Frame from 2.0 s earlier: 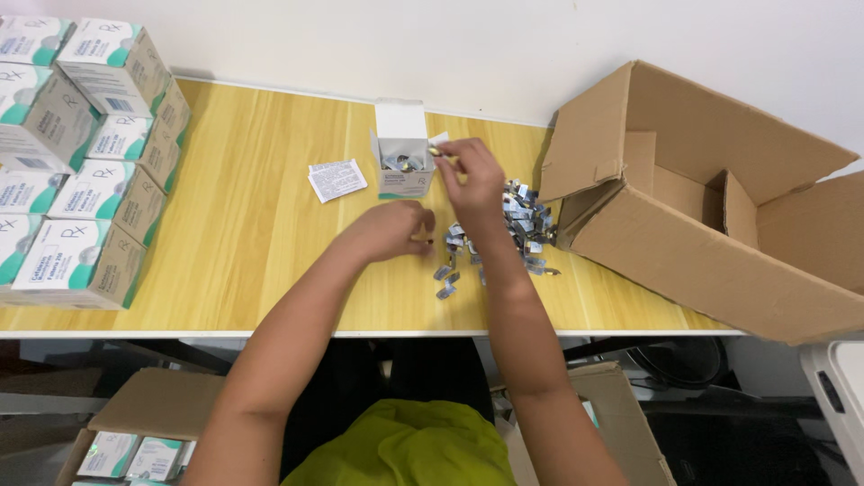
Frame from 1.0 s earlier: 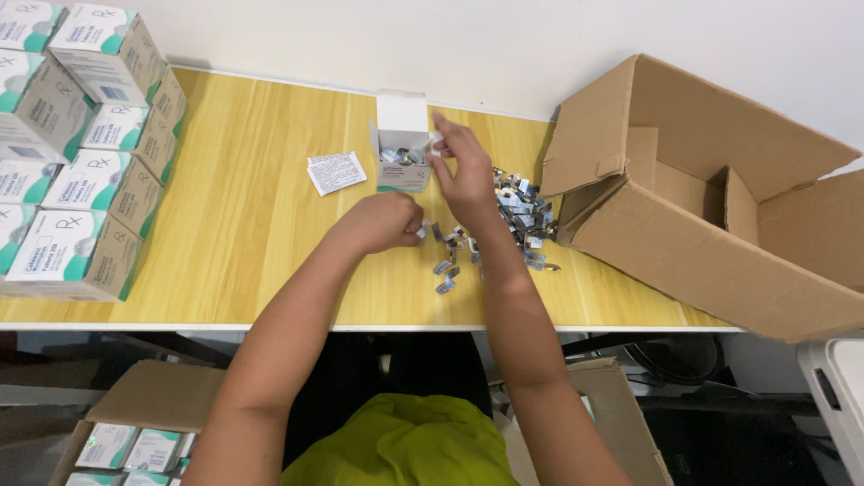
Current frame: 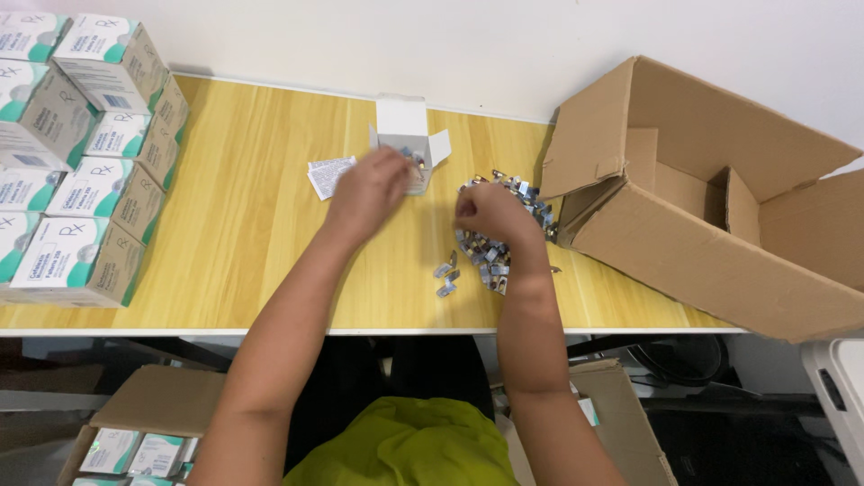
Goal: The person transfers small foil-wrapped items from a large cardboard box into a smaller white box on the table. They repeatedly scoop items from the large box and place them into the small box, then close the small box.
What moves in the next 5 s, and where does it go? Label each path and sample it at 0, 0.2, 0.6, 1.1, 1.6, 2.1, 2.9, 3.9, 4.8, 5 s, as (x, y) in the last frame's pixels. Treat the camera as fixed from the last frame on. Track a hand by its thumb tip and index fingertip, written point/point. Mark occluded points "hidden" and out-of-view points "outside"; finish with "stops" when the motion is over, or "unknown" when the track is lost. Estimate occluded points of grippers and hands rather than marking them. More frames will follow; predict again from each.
small foil-wrapped capsule: (445, 289) (445, 289) (445, 289) (445, 289) (445, 289) (445, 289) (445, 289) (445, 289) (427, 197) (403, 153)
small foil-wrapped capsule: (441, 270) (441, 270) (447, 260) (410, 156) hidden hidden hidden hidden hidden hidden
left hand: (410, 177)/(409, 171) (420, 183)/(415, 175) (442, 268)/(439, 256) (404, 171)/(404, 163) (447, 253)/(450, 250) (433, 208)/(429, 201) (460, 271)/(461, 262) (416, 175)/(413, 162) (431, 204)/(435, 192) (407, 159)/(406, 137)
right hand: (460, 225)/(464, 217) (452, 227)/(450, 221) (453, 179)/(461, 177) (437, 207)/(438, 203) (470, 228)/(468, 223) (443, 205)/(450, 202) (454, 210)/(450, 202) (453, 228)/(449, 223) (459, 169)/(465, 162) (468, 211)/(467, 198)

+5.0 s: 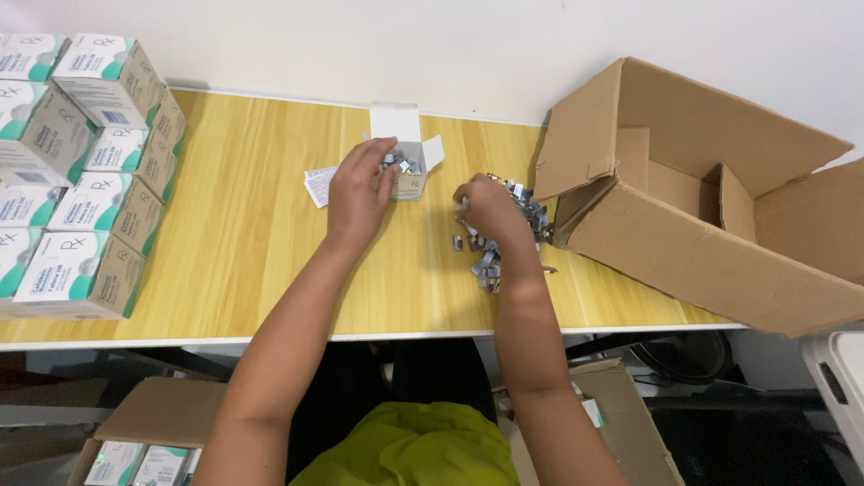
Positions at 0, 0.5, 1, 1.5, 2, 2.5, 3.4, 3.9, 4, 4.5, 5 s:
small foil-wrapped capsule: hidden hidden hidden hidden hidden (429, 261) (429, 261) (429, 261) (430, 261) (384, 227) (381, 228)
left hand: (396, 165)/(394, 144) (394, 218)/(388, 214) (392, 248)/(381, 241) (395, 201)/(397, 195) (403, 179)/(404, 164) (378, 257)/(375, 246) (415, 251)/(413, 243) (427, 265)/(434, 240) (424, 275)/(431, 256) (380, 235)/(381, 223) (377, 231)/(379, 221)
right hand: (460, 215)/(459, 202) (429, 222)/(425, 207) (415, 175)/(422, 160) (415, 237)/(412, 226) (456, 235)/(452, 226) (437, 248)/(437, 232) (446, 238)/(442, 230) (433, 161)/(441, 131) (453, 171)/(460, 147) (419, 230)/(413, 213) (434, 217)/(432, 207)

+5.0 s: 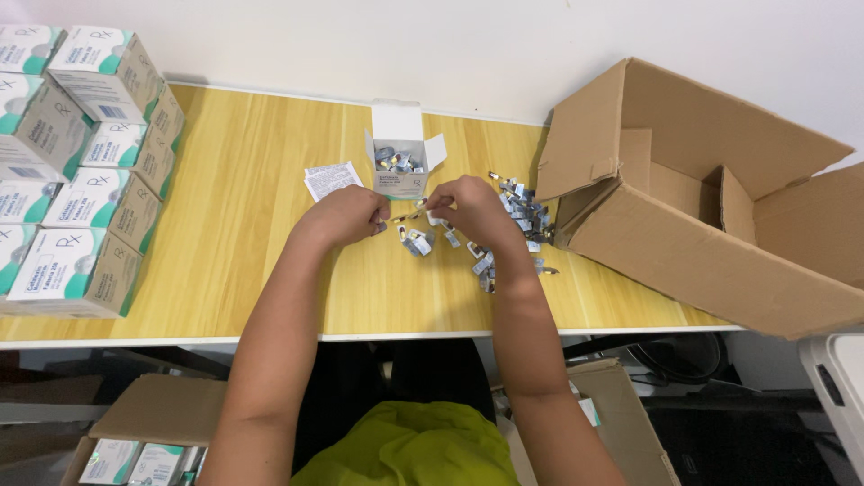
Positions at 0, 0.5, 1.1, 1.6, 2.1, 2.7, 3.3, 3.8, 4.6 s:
small foil-wrapped capsule: (381, 227) (394, 222) (396, 166) hidden hidden hidden hidden hidden hidden
left hand: (376, 230)/(378, 219) (391, 225)/(395, 219) (403, 195)/(398, 192) (395, 175)/(392, 173) (416, 227)/(410, 220) (405, 230)/(396, 223) (395, 212)/(398, 211) (412, 235)/(413, 226) (412, 235)/(408, 218)
right hand: (434, 216)/(432, 206) (429, 217)/(428, 210) (458, 229)/(455, 220) (440, 228)/(444, 219) (435, 170)/(445, 147) (433, 163)/(439, 154) (428, 225)/(425, 218) (419, 166)/(425, 156) (427, 169)/(433, 146)

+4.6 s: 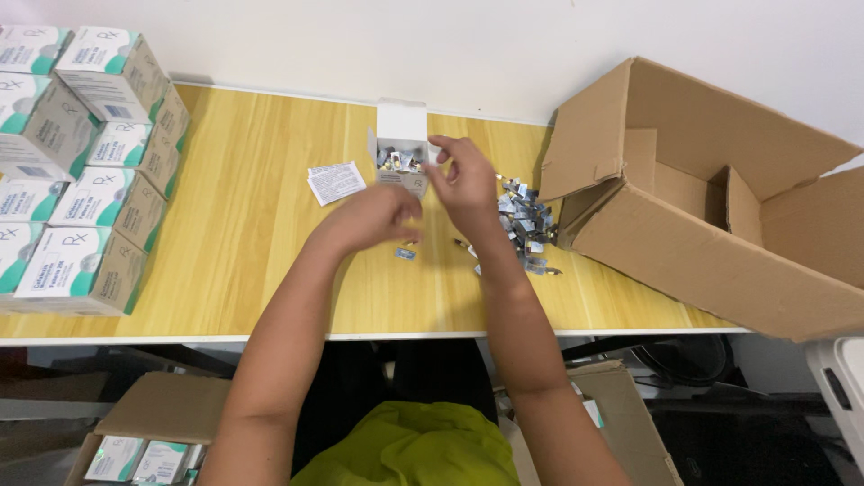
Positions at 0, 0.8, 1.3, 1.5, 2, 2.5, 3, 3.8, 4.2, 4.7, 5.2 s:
small foil-wrapped capsule: (405, 252) (405, 252) (403, 158) (392, 153) hidden hidden hidden hidden hidden hidden hidden
left hand: (413, 235)/(409, 218) (411, 237)/(409, 219) (397, 173)/(402, 152) (389, 164)/(392, 146) (404, 243)/(402, 222) (401, 202)/(401, 190) (403, 250)/(402, 233) (408, 209)/(402, 203) (389, 202)/(386, 206) (401, 221)/(403, 218) (402, 190)/(401, 182)
right hand: (428, 169)/(434, 146) (422, 168)/(429, 151) (478, 194)/(488, 169) (458, 213)/(452, 190) (447, 227)/(439, 216) (430, 176)/(429, 167) (437, 229)/(435, 219) (435, 229)/(428, 224) (420, 222)/(421, 216) (432, 216)/(421, 206) (425, 160)/(422, 142)

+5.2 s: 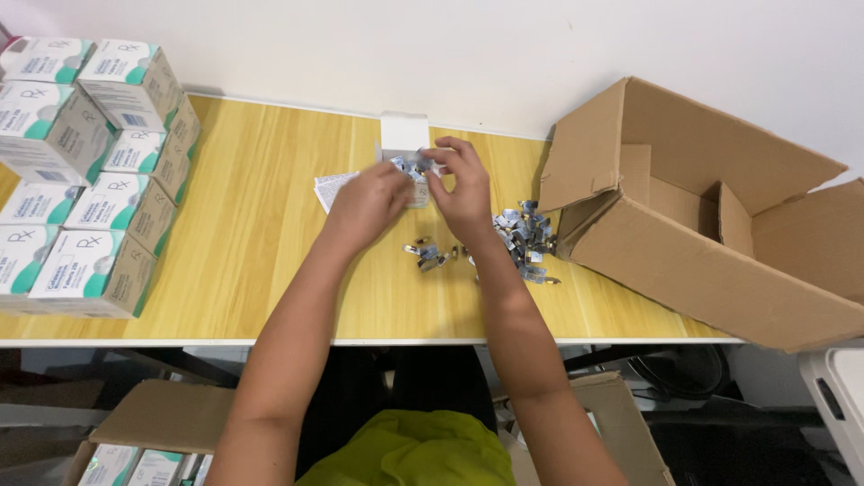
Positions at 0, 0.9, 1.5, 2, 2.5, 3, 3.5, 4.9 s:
left hand: (407, 200)/(406, 193) (417, 252)/(422, 241) (403, 177)/(404, 172) (407, 264)/(412, 249) (417, 197)/(414, 189) (429, 283)/(432, 270) (404, 171)/(402, 163) (407, 185)/(407, 167)
right hand: (431, 172)/(428, 155) (428, 192)/(431, 187) (443, 239)/(439, 235) (444, 253)/(440, 243) (432, 176)/(434, 153) (455, 262)/(452, 259) (428, 224)/(428, 218) (444, 195)/(443, 191)

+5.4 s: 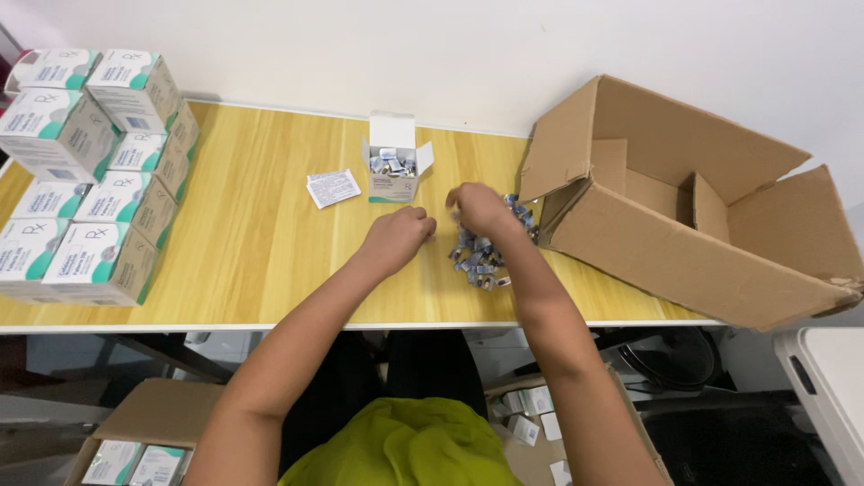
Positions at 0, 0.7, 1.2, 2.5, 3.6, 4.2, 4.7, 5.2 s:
left hand: (426, 235)/(425, 232) (459, 256)/(458, 239) (417, 244)/(419, 234) (421, 237)/(419, 233) (406, 177)/(405, 168) (376, 152)/(368, 171) (378, 158)/(365, 176) (467, 260)/(468, 244)
right hand: (460, 212)/(453, 204) (459, 195)/(456, 185) (434, 236)/(433, 227) (416, 161)/(422, 151) (426, 161)/(427, 147) (424, 165)/(432, 180) (424, 173)/(434, 184) (471, 231)/(469, 222)

